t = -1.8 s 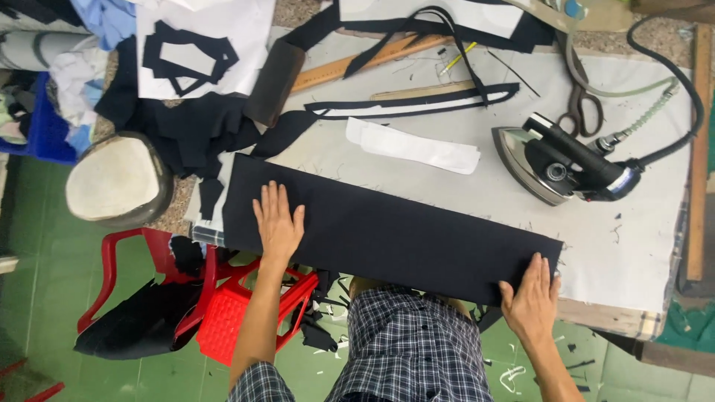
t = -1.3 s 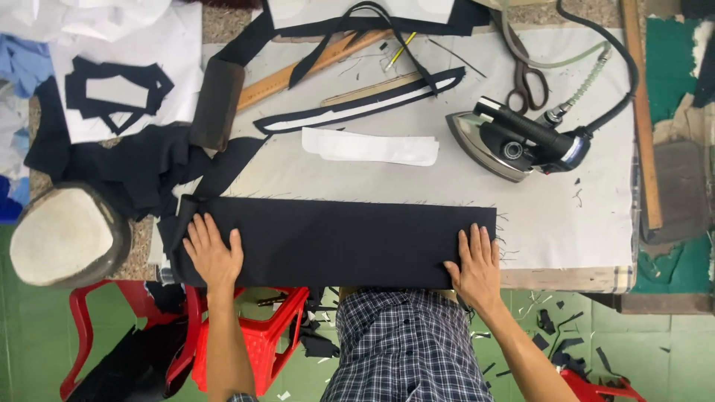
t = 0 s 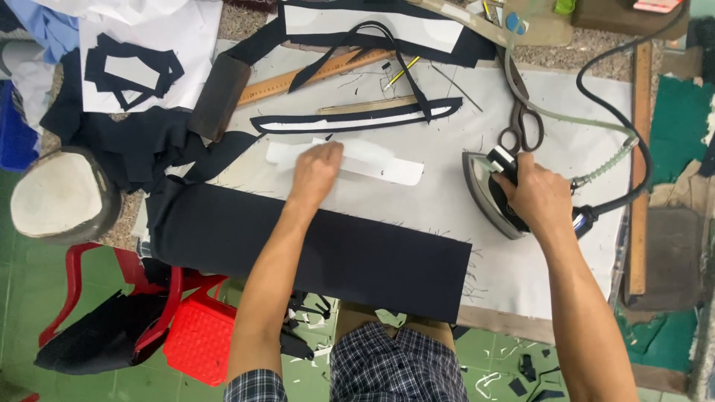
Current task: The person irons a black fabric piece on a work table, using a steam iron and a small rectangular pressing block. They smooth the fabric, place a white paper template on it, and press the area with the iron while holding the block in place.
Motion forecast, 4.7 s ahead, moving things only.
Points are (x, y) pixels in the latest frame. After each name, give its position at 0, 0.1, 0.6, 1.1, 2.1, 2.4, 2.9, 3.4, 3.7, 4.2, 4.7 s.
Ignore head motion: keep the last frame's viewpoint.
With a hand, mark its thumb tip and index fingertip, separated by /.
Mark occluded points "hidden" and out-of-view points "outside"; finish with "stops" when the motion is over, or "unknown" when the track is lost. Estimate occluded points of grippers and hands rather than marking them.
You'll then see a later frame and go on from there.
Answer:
steam iron: (516, 192) (515, 193) (513, 195) (521, 197) (521, 197) (512, 196) (534, 232) (535, 235) (537, 235) (534, 235) (446, 248)
white paper template strip: (330, 153) (338, 141) (263, 195) (385, 274) (387, 249) (387, 248) (403, 246) (403, 247) (404, 246) (404, 244) (381, 238)
left hand: (338, 154)/(339, 148) (326, 146)/(326, 142) (272, 199)/(278, 208) (383, 271)/(385, 279) (340, 250)/(316, 239) (391, 284)/(376, 251) (410, 281)/(394, 248) (405, 285)/(385, 250) (400, 283)/(381, 247) (399, 278)/(379, 242) (398, 277)/(377, 242)
right hand: (499, 181)/(522, 173) (499, 181)/(522, 173) (500, 181)/(522, 173) (421, 291)/(418, 269) (507, 220)/(508, 222) (502, 184)/(527, 172) (529, 227)/(556, 202) (545, 277)/(564, 245) (570, 269)/(578, 232) (529, 221)/(542, 200) (428, 270)/(433, 238)

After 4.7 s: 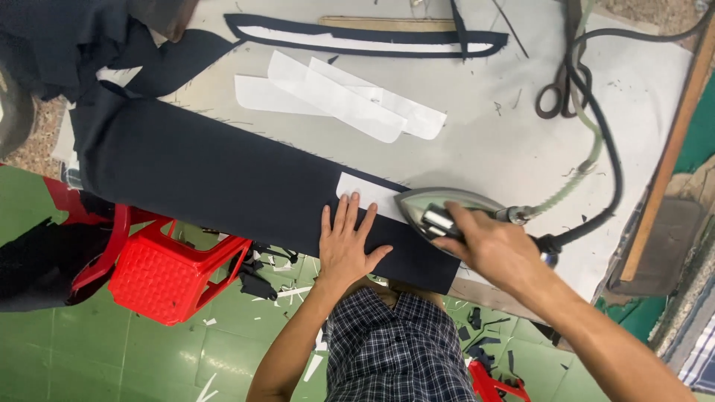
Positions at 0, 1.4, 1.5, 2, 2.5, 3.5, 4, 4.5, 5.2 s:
steam iron: (460, 221) (453, 224) (452, 222) (449, 225) (450, 222) (403, 204) (442, 220) (450, 221) (371, 203)
dark rectangular pressing block: (170, 16) outside outside (217, 171) (217, 183) (218, 163) stops
left hand: (395, 245)/(376, 203) (203, 9)/outside (206, 21)/outside (262, 194)/(229, 178) (383, 241)/(364, 199) (244, 179)/(200, 157) stops
right hand: (438, 245)/(447, 208) (423, 246)/(437, 225) (424, 245)/(437, 222) (424, 246)/(429, 212) (428, 241)/(445, 222) (381, 219)/(400, 200) (416, 240)/(435, 213) (426, 245)/(444, 216) (343, 218)/(364, 189)

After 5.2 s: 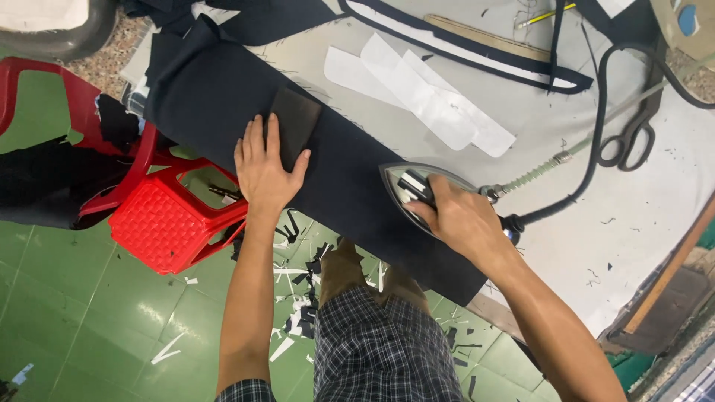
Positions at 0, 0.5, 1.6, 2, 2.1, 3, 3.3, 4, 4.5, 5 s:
steam iron: (436, 201) (424, 202) (427, 204) (426, 205) (425, 206) (434, 201) (441, 203) (498, 241) (500, 242) (506, 241)
dark rectangular pressing block: (290, 128) (290, 128) (261, 107) (262, 107) (261, 106) (262, 108) (262, 106) (262, 125) stops
white paper template strip: (357, 75) (357, 75) (357, 75) (357, 75) (357, 75) (357, 75) (357, 75) (357, 75) (357, 75) (372, 48)
white paper template strip: (417, 92) (417, 92) (417, 92) (417, 92) (417, 92) (417, 92) (417, 92) (417, 92) (420, 99) (416, 49)
white paper template strip: (465, 109) (465, 109) (465, 109) (465, 109) (465, 109) (465, 109) (465, 109) (465, 109) (465, 109) (452, 88)
left hand: (309, 150)/(274, 114) (309, 151)/(274, 116) (283, 126)/(253, 97) (283, 127)/(253, 98) (284, 127)/(253, 97) (286, 127)/(256, 97) (286, 124)/(255, 95) (404, 223)/(411, 184) (414, 156)/(427, 109) (419, 67)/outside
right hand: (410, 209)/(432, 187) (403, 198)/(413, 166) (404, 195)/(429, 187) (404, 196)/(428, 189) (404, 196)/(429, 188) (401, 202)/(422, 181) (408, 207)/(424, 184) (474, 248)/(487, 227) (478, 249)/(488, 227) (471, 241)/(493, 234)

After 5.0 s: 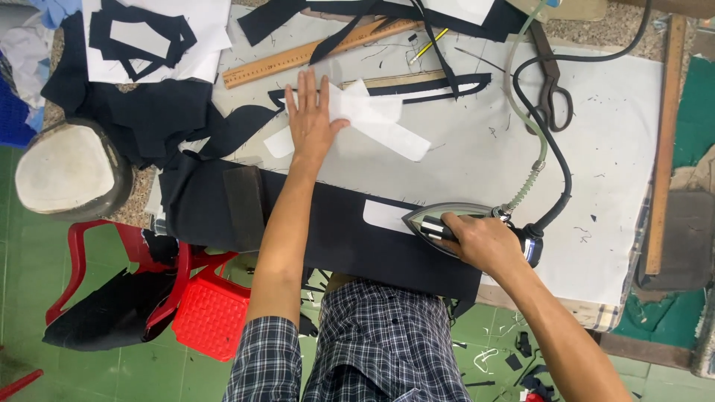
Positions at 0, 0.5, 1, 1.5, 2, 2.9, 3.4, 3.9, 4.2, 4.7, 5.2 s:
steam iron: (467, 229) (464, 230) (437, 224) (363, 204) (361, 206) stops
dark rectangular pressing block: (245, 208) (245, 208) (242, 198) (240, 198) (291, 197) (275, 189) (274, 188) (275, 186) (276, 186) (270, 192) (267, 193)
white paper template strip: (344, 107) (323, 99) stops
white paper template strip: (380, 125) (361, 109) (345, 114) stops
left hand: (348, 121)/(325, 75) (382, 161)/(383, 131) (273, 200)/(228, 189) (266, 206)/(230, 191) (295, 219)/(292, 190) (285, 208)/(277, 179) (286, 207)/(277, 179) (286, 207)/(276, 178) (288, 209)/(277, 178) (278, 212)/(270, 185) (277, 212)/(268, 185)
right hand: (438, 240)/(454, 227) (443, 246)/(445, 225) (415, 245)/(421, 219) (346, 185)/(365, 168) (351, 178)/(377, 185) (354, 179)/(374, 188) (346, 181)/(373, 187) (347, 188)/(376, 194) (356, 187)/(379, 197) stops

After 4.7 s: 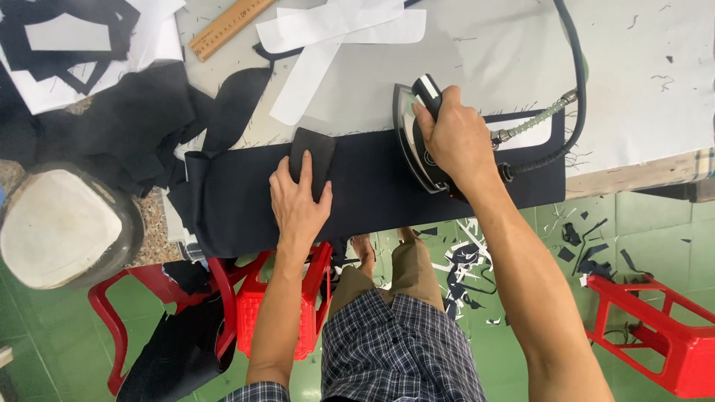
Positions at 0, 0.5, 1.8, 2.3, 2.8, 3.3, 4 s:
steam iron: (429, 136) (428, 138) (433, 138) (472, 147) (454, 140) (450, 138) (456, 135)
dark rectangular pressing block: (311, 162) (309, 164) (311, 163) (309, 168) (307, 167) (307, 165) (277, 174)
left hand: (327, 182)/(308, 154) (326, 182)/(306, 154) (327, 181)/(308, 154) (332, 179)/(305, 161) (330, 176)/(304, 160) (329, 175)/(302, 159) (302, 172)/(265, 162)
right hand: (419, 108)/(446, 113) (417, 108)/(444, 113) (416, 107)/(442, 112) (450, 163)/(464, 138) (438, 147)/(457, 127) (430, 150)/(451, 125) (438, 149)/(453, 127)

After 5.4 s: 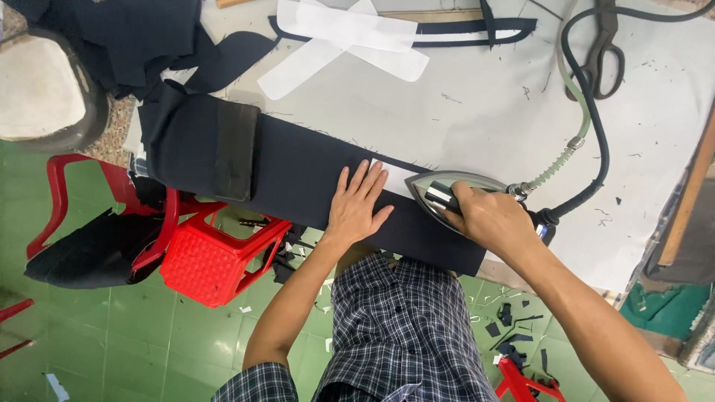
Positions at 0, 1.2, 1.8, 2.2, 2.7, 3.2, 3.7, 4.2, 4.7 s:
steam iron: (467, 201) (460, 192) (475, 203) (467, 198) (466, 197) (465, 198) (465, 203) (430, 189) (426, 188)
dark rectangular pressing block: (236, 151) (348, 172) (348, 174) (347, 171) (349, 171) (348, 172) (346, 172) (294, 140) (295, 140)
left hand: (396, 205)/(387, 171) (352, 195)/(372, 160) (350, 196)/(370, 160) (350, 195)/(369, 160) (349, 195)/(371, 160) (350, 195)/(370, 161) (348, 192)/(368, 157) (307, 163)/(298, 128) (307, 161)/(299, 129)
right hand: (449, 214)/(461, 198) (436, 206)/(455, 191) (456, 221)/(474, 204) (450, 217)/(466, 199) (445, 216)/(462, 199) (448, 224)/(462, 194) (474, 245)/(476, 203) (414, 206)/(417, 176) (408, 206)/(413, 173)

